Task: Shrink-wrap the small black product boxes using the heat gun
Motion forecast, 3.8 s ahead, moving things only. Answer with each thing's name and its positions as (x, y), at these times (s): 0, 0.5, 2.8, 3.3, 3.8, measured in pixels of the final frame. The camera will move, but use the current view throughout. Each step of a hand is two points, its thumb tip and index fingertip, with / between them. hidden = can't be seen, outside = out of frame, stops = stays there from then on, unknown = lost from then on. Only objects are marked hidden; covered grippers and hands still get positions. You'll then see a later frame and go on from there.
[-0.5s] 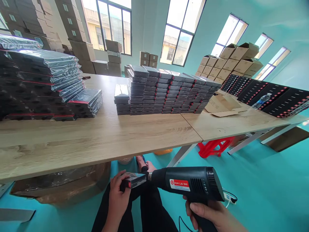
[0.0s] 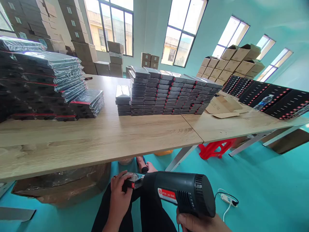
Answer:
black heat gun: (188, 182) (185, 180) (172, 203) (177, 187) (171, 180)
small black product box: (134, 181) (134, 180) (126, 188) (127, 205) (131, 203)
left hand: (128, 183)/(131, 177) (127, 182)/(128, 177) (123, 184)/(126, 177) (120, 179)/(129, 176) (129, 187)/(129, 183)

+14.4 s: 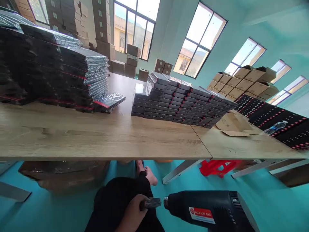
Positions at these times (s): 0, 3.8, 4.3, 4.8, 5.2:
black heat gun: hidden hidden hidden (182, 190) (169, 205)
small black product box: (151, 204) (135, 200) (136, 206) (138, 209) (139, 207)
left hand: (143, 211)/(149, 203) (132, 183)/(138, 183) (134, 186)/(140, 186) (138, 188)/(141, 188) (136, 185)/(139, 185)

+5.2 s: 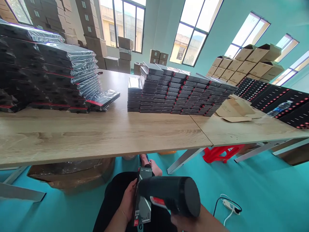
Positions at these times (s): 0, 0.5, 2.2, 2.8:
black heat gun: (170, 195) hidden (177, 192) (181, 199)

